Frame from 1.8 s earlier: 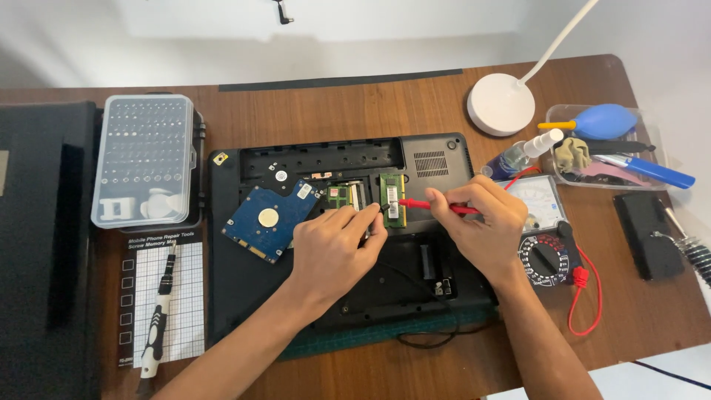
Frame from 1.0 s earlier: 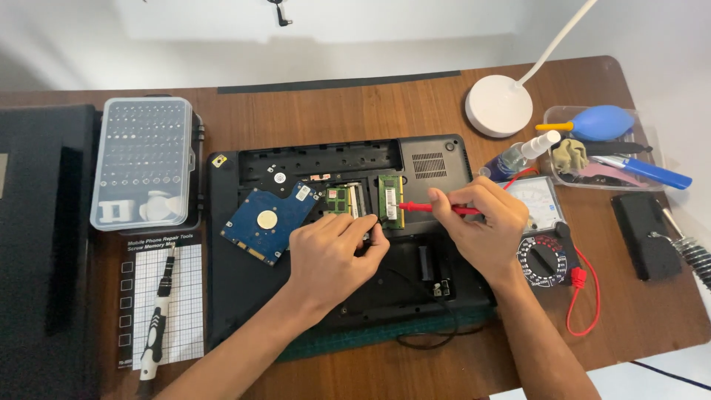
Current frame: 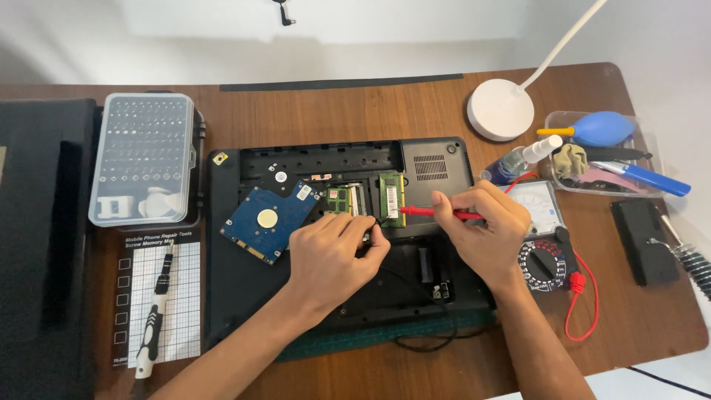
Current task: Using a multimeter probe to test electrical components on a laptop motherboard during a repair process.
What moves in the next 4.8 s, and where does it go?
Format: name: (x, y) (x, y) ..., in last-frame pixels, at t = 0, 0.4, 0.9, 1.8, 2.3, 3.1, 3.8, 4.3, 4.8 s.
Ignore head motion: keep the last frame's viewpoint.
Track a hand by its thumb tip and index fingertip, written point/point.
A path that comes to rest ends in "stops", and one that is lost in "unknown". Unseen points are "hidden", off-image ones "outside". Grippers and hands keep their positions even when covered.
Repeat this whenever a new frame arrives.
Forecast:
red multimeter probe: (439, 213) (436, 215) (437, 216) (429, 215) (428, 217) (435, 206) (433, 207) (429, 201) (431, 202)
black multimeter probe: (367, 233) (368, 235) (368, 235) (363, 234) (361, 231) (364, 224) (365, 224) (364, 215) (367, 216)
left hand: (373, 228)/(373, 224) (372, 230)/(372, 226) (373, 227)/(373, 225) (366, 225)/(365, 224) (365, 227)/(365, 227) (370, 215)/(368, 210) (370, 214)/(369, 208) stops
right hand: (436, 189)/(452, 215) (434, 190)/(450, 215) (435, 192)/(450, 217) (422, 197)/(437, 214) (422, 200)/(439, 218) (429, 190)/(444, 209) (425, 192)/(441, 209) (421, 196)/(434, 198) (420, 195)/(435, 201)

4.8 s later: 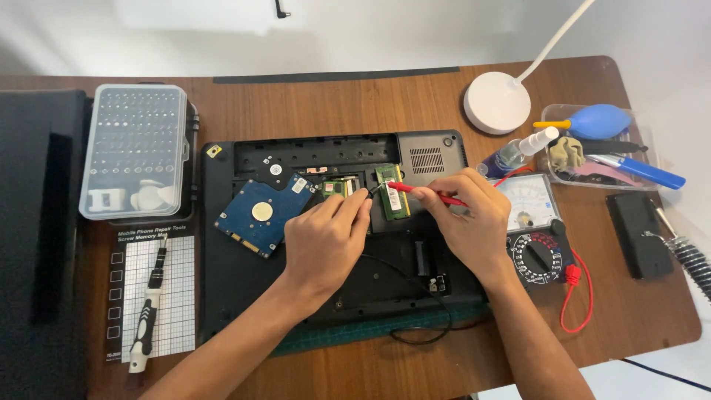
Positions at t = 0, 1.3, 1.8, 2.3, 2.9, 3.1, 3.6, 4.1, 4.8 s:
red multimeter probe: (427, 193) (443, 200) (446, 203) (446, 201) (445, 199) (445, 196) (441, 195) (419, 184) (390, 177)
black multimeter probe: (362, 208) (369, 224) (372, 221) (373, 220) (370, 218) (369, 216) (370, 214) (359, 199) (286, 193)
left hand: (368, 203)/(364, 195) (375, 214)/(376, 210) (384, 218)/(386, 211) (382, 217)/(382, 215) (376, 212)/(377, 210) (376, 211)/(376, 206) (378, 211)/(377, 203) (367, 198)/(363, 173) (290, 202)/(282, 198)
right hand: (416, 187)/(430, 192) (451, 173)/(457, 201) (463, 176)/(467, 204) (462, 178)/(465, 205) (460, 174)/(465, 204) (458, 170)/(460, 197) (445, 170)/(453, 197) (413, 180)/(416, 164) (400, 189)/(391, 180)

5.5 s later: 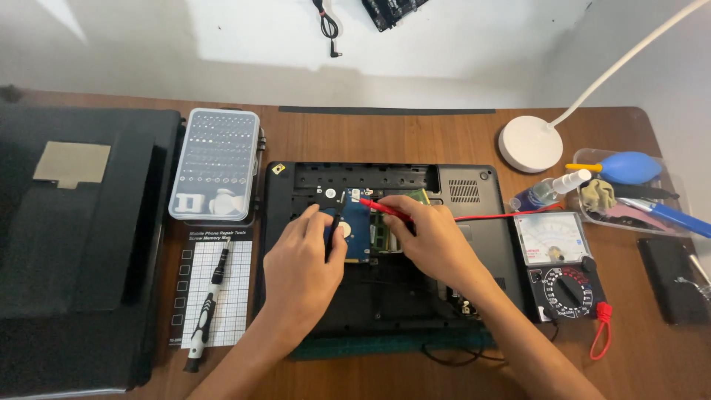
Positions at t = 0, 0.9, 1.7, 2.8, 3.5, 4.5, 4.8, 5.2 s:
red multimeter probe: (389, 211) (417, 208) (439, 206) (438, 214) (434, 208) stops
black multimeter probe: (332, 228) (357, 230) (370, 223) (374, 229) (367, 225) stops
blue laptop hard drive: (347, 226) (384, 227) stops
left hand: (340, 230)/(332, 224) (367, 226)/(365, 213) (378, 219)/(384, 200) (381, 222)/(384, 205) (378, 214)/(374, 216) stops
right hand: (388, 220)/(382, 206) (411, 215)/(410, 196) (432, 208)/(434, 199) (425, 213)/(426, 206) (428, 211)/(423, 198) (429, 209)/(423, 199) (428, 210)/(421, 199) (426, 212)/(417, 199)

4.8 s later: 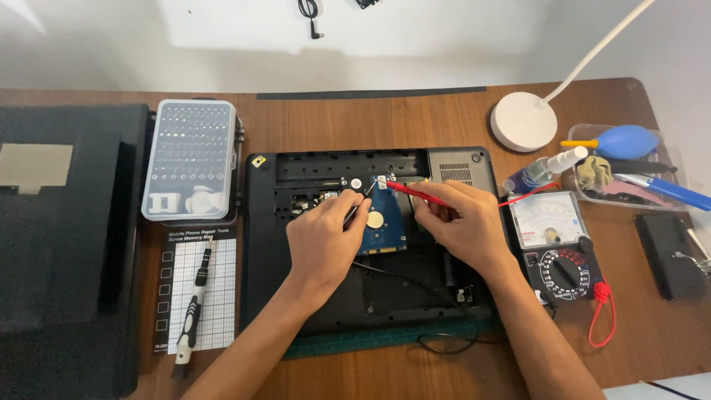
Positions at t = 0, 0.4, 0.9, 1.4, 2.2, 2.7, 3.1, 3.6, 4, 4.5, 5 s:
black multimeter probe: (351, 213) (352, 213) (354, 214) (356, 216) (354, 221) (354, 221) (353, 221) (354, 226) stops
left hand: (365, 200)/(360, 209) (365, 201)/(360, 208) (368, 201)/(365, 209) (371, 203)/(370, 203) (367, 211)/(367, 209) (366, 216)/(370, 213) (366, 216)/(369, 211) (365, 217)/(361, 220) (367, 217)/(360, 226) stops
right hand: (417, 197)/(409, 186) (415, 200)/(405, 187) (423, 195)/(415, 183) (424, 203)/(416, 192) (427, 203)/(418, 194) (424, 203)/(415, 196) (422, 204)/(415, 196) (422, 200)/(416, 196) (421, 203)/(414, 200) stops

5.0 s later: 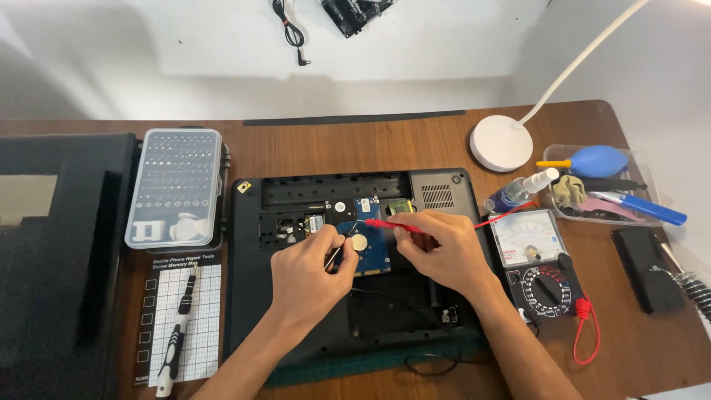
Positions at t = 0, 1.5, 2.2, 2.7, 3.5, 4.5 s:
black multimeter probe: (336, 252) (332, 254) (332, 251) (330, 253) (327, 254) (321, 258)
left hand: (347, 240)/(340, 252) (340, 241)/(329, 261) (341, 239)/(336, 252) (338, 243)/(341, 229) (337, 248)/(336, 235) (330, 249)/(330, 244)

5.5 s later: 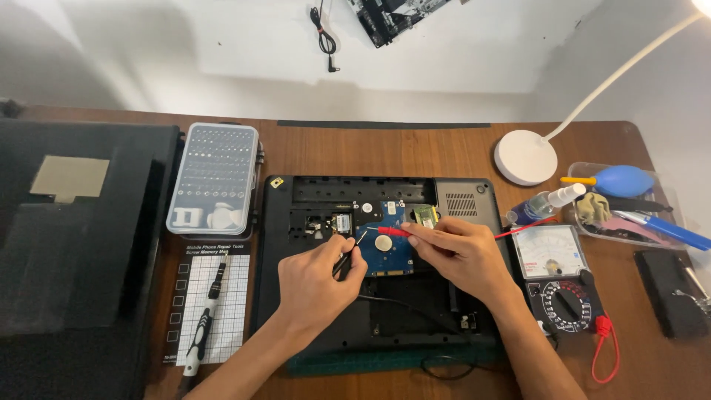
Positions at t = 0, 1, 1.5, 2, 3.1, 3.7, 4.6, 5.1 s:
red multimeter probe: (412, 234) (407, 237) (419, 234) (417, 240) (428, 236) (430, 236) (438, 241) (444, 233)
black multimeter probe: (344, 259) (344, 259) (350, 265) (352, 265) (357, 261) (364, 262) (371, 261) (374, 258)
left hand: (355, 248)/(350, 250) (351, 247)/(348, 260) (360, 253)/(352, 271) (356, 253)/(354, 268) (369, 250)/(367, 249) (375, 255)/(374, 256) (374, 257)/(374, 260) (384, 253)/(387, 250)
right hand: (415, 241)/(405, 226) (409, 246)/(397, 231) (420, 237)/(410, 230) (417, 239)/(410, 235) (433, 231)/(422, 229) (429, 230)/(423, 231) (444, 233)/(433, 242) (453, 225)/(441, 234)

